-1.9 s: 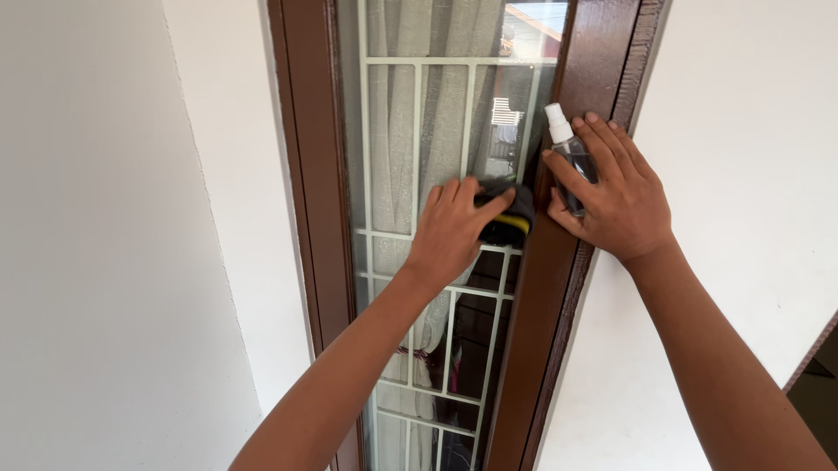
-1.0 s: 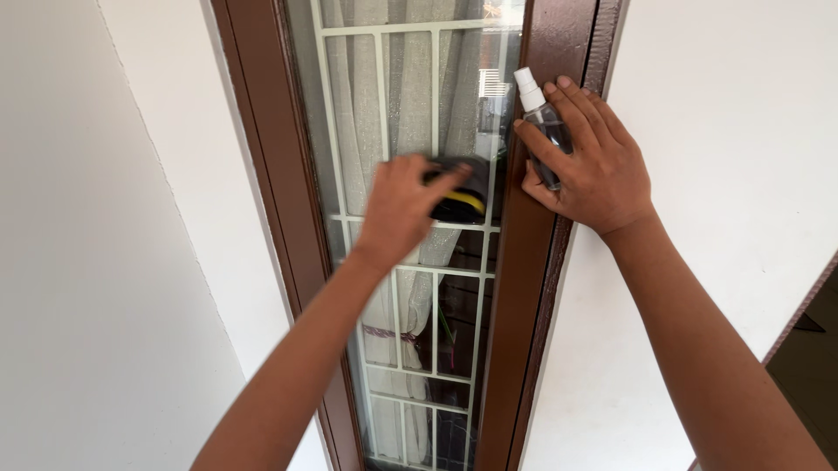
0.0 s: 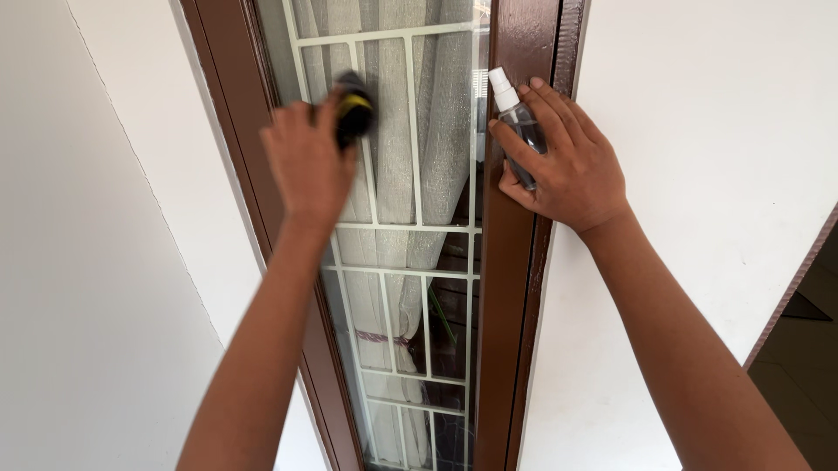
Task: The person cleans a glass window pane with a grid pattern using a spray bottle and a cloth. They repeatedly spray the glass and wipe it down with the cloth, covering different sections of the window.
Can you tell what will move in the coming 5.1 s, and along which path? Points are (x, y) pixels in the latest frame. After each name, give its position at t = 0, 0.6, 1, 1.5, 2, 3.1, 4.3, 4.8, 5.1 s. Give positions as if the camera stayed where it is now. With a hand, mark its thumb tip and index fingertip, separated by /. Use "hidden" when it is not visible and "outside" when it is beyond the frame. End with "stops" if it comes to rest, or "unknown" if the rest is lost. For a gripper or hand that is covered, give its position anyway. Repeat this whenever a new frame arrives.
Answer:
dark grey cloth with yellow trim: (350, 110) (382, 119) (398, 126) (305, 93) (458, 196) (417, 237) (363, 181) (378, 118) (426, 253)
left hand: (348, 151)/(331, 94) (362, 146)/(379, 101) (381, 156)/(390, 108) (312, 126)/(296, 79) (435, 218)/(463, 185) (394, 237)/(442, 227) (347, 202)/(369, 183) (351, 149)/(365, 111) (403, 255)/(446, 245)

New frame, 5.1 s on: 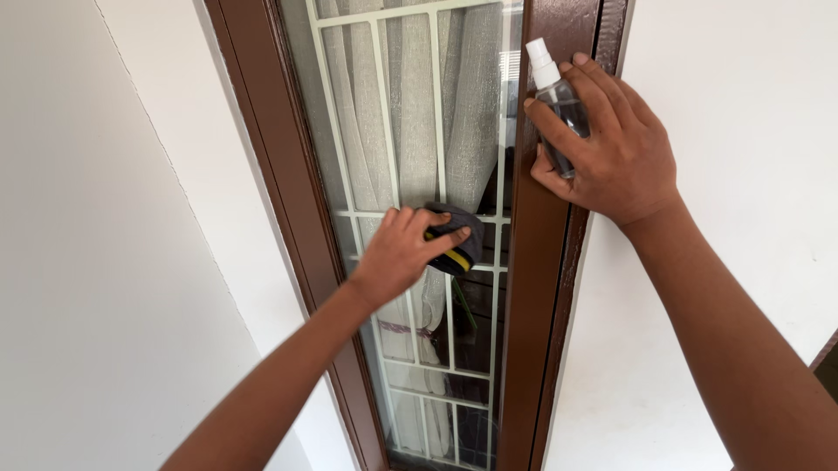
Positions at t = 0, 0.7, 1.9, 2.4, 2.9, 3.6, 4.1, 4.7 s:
dark grey cloth with yellow trim: (450, 238) (348, 57) (421, 43) (481, 87) (345, 44) (412, 61) (361, 61) (433, 87)
clear spray bottle with white nozzle: (559, 109) (563, 105) (571, 95) (575, 102) stops
left hand: (426, 240)/(473, 231) (347, 97)/(330, 41) (423, 86)/(407, 26) (474, 118)/(479, 68) (349, 81)/(329, 33) (401, 97)/(398, 47) (365, 93)/(343, 33) (418, 125)/(427, 67)
right hand: (543, 136)/(534, 101) (546, 129)/(540, 96) (553, 123)/(547, 87) (556, 130)/(550, 96) (552, 126)/(550, 96) (562, 131)/(556, 100) (559, 129)/(550, 97) (556, 133)/(549, 100)

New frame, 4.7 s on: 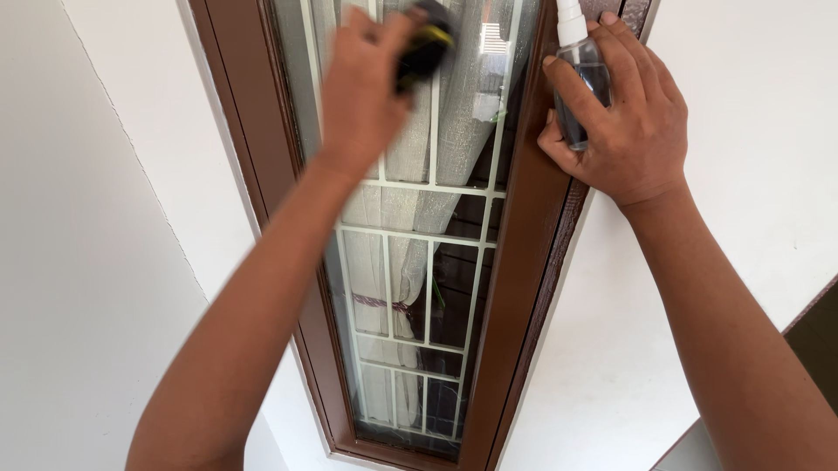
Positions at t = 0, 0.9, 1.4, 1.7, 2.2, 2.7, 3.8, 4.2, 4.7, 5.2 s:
dark grey cloth with yellow trim: (423, 46) (413, 91) (404, 75) (497, 126) (316, 111) (505, 155) (344, 13) (413, 231) outside (508, 138)
clear spray bottle with white nozzle: (579, 71) (574, 73) (573, 71) (578, 73) (576, 74) (582, 69) (586, 86) (591, 83) (587, 83) (574, 108)
left hand: (404, 89)/(417, 21) (404, 119)/(406, 67) (404, 111)/(393, 58) (477, 166)/(494, 103) (326, 145)/(295, 100) (481, 190)/(498, 135) (316, 55)/outside (385, 225)/(435, 221) outside (479, 165)/(513, 108)
right hand: (558, 104)/(554, 65) (557, 103)/(552, 68) (559, 104)/(552, 68) (556, 106)/(555, 70) (557, 105)/(557, 70) (560, 101)/(556, 61) (549, 119)/(563, 73) (552, 124)/(568, 78) (550, 119)/(562, 73) (544, 145)/(559, 100)

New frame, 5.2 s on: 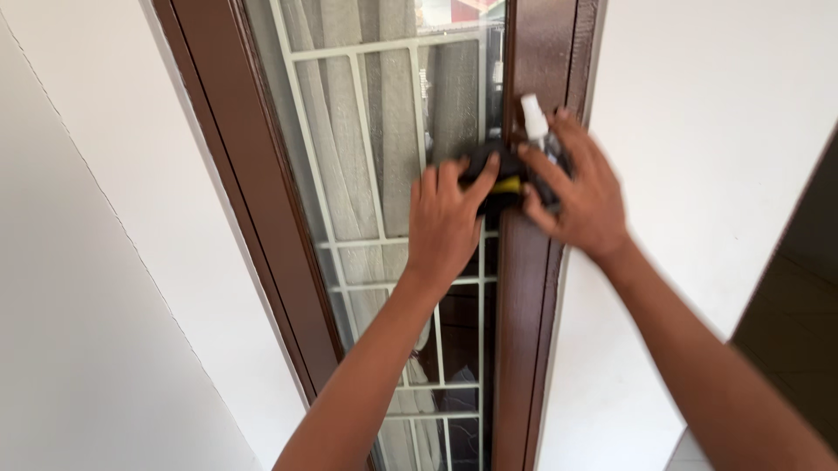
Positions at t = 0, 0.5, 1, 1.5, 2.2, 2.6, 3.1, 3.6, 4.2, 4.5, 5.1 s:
dark grey cloth with yellow trim: (495, 179) (438, 379) (428, 430) (433, 442) (432, 450) (426, 444) (432, 441) (430, 446) outside outside (395, 451)
clear spray bottle with white nozzle: (543, 150) (518, 376) (473, 422) (480, 423) (478, 428) (478, 431) (474, 430) (474, 434) (472, 451) (474, 442) (482, 418)
left hand: (474, 204)/(496, 157) (455, 380)/(434, 362) (420, 422)/(430, 425) (415, 431)/(428, 443) (441, 446)/(427, 441) (430, 439)/(420, 436) (442, 455)/(419, 432) (437, 451)/(425, 431) outside/(432, 431) outside (387, 442)/(395, 441)
right hand: (525, 181)/(531, 145) (499, 398)/(491, 389) (435, 461)/(453, 437) (447, 455)/(461, 438) (457, 453)/(462, 443) (451, 454)/(462, 442) (446, 451)/(457, 446) (452, 455)/(451, 449) outside/(466, 466) outside/(470, 468) (487, 415)/(478, 397)

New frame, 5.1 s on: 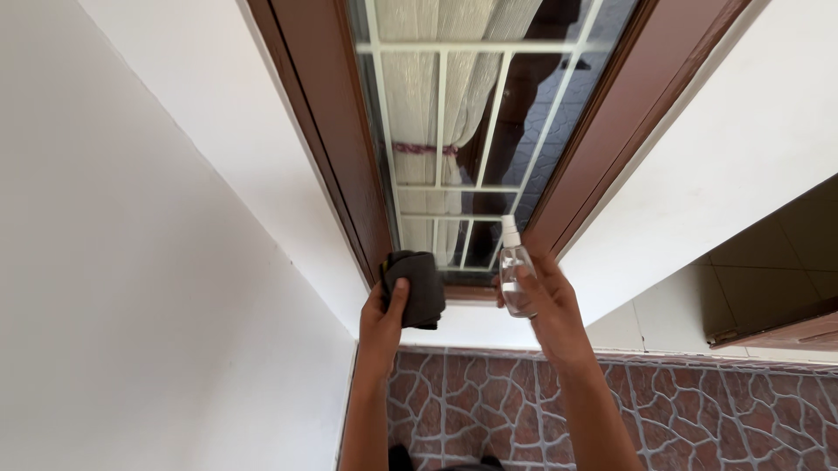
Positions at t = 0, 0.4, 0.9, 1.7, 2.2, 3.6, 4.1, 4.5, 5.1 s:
dark grey cloth with yellow trim: (414, 288) (405, 274) (415, 231) outside hidden outside hidden outside hidden
clear spray bottle with white nozzle: (516, 268) (510, 239) (510, 198) outside outside hidden hidden hidden hidden
left hand: (407, 282)/(412, 277) (385, 270)/(395, 262) (413, 240)/(400, 221) outside unknown
right hand: (524, 266)/(513, 246) (516, 234)/(504, 209) (498, 208)/(493, 164) outside outside outside unknown

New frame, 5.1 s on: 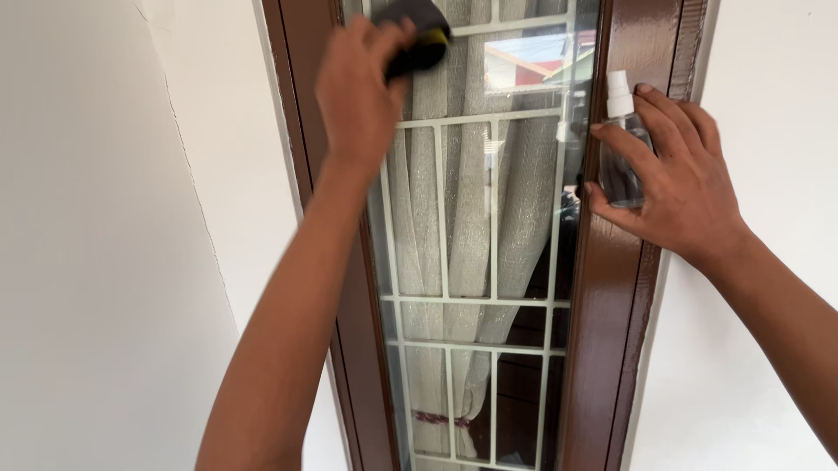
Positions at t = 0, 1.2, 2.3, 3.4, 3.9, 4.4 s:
dark grey cloth with yellow trim: (414, 37) (451, 269) (482, 275) (402, 52) (547, 189) (479, 137)
clear spray bottle with white nozzle: (623, 140) (628, 97) (633, 113) (641, 113) (641, 120) (648, 119)
left hand: (400, 82)/(404, 33) (423, 271)/(469, 265) (473, 279)/(490, 272) (402, 92)/(395, 47) (528, 217)/(554, 184) (468, 170)/(470, 149)
right hand: (586, 189)/(600, 130) (596, 132)/(609, 79) (599, 157)/(617, 107) (605, 148)/(620, 99) (605, 152)/(623, 100) (615, 152)/(631, 102)

